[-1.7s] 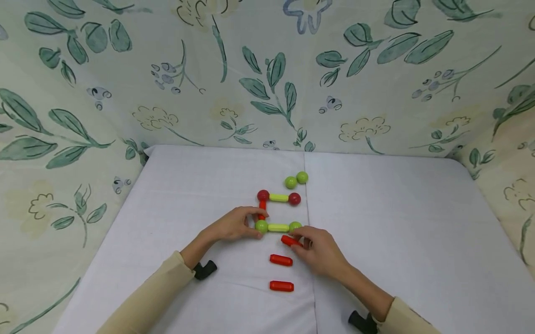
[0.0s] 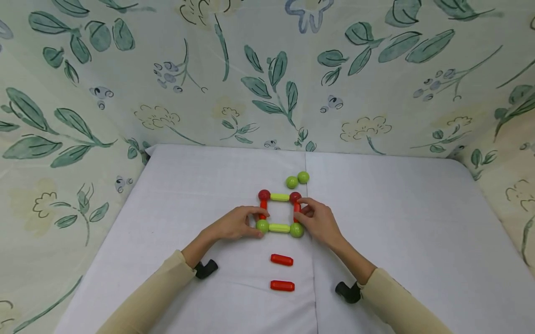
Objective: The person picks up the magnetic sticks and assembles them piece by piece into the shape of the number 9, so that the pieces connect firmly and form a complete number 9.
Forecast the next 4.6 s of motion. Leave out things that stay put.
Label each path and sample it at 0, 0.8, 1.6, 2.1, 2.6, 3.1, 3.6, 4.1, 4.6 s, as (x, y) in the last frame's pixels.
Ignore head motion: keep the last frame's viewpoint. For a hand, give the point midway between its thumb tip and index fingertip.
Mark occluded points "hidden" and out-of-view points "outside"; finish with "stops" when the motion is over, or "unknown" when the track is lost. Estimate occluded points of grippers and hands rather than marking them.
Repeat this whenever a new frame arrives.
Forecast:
red magnetic stick: (282, 260) (282, 260) (282, 260) (282, 260) (282, 260) (282, 261) (291, 259) (293, 257) (296, 256)
right hand: (300, 209) (299, 211) (298, 213) (299, 228) (286, 251) (284, 259) (289, 260) (291, 257) (294, 252)

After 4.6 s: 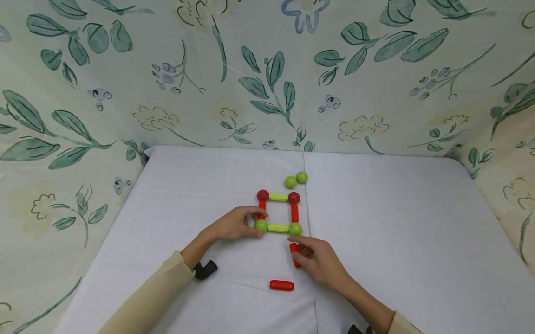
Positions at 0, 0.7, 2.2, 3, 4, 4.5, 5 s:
green magnetic ball: (302, 177) (302, 177) (302, 177) (302, 177) (307, 201) (300, 245) (300, 267)
right hand: (294, 251) (296, 246) (307, 195) (306, 176) (310, 202) (303, 247) (301, 271)

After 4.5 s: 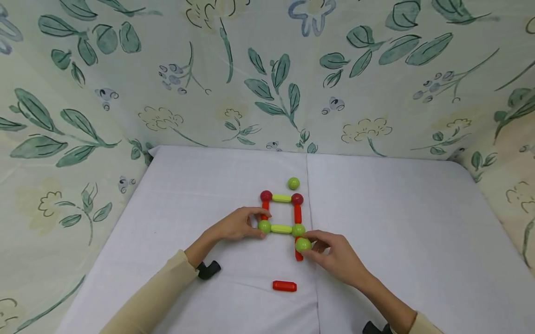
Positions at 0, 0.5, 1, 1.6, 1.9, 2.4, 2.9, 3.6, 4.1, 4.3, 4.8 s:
red magnetic stick: (284, 286) (284, 286) (284, 286) (284, 286) (284, 286) (284, 286) (284, 286) (275, 278) (278, 273) (282, 269) (282, 268)
green magnetic ball: (303, 246) (303, 268) stops
left hand: (272, 228) (272, 229) (272, 229) (273, 228) (272, 229) (269, 243) (287, 287) (278, 281) (281, 276) (284, 273) (285, 271)
right hand: (306, 247) (305, 272) stops

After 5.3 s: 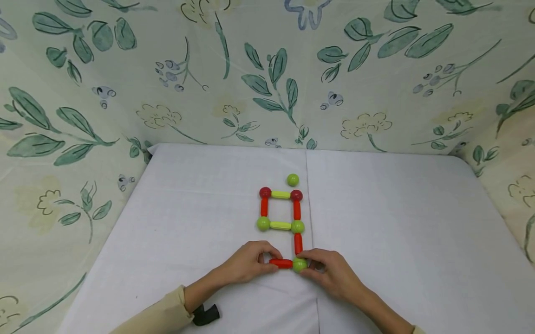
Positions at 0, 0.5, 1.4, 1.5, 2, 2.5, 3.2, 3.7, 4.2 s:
green magnetic ball: (293, 180) (293, 180) (292, 178) (291, 178) (291, 178) (290, 174) (275, 192) (266, 219) hidden
left hand: (284, 267) (292, 227) (300, 176) (300, 177) (298, 178) (296, 173) (282, 192) (272, 219) unknown

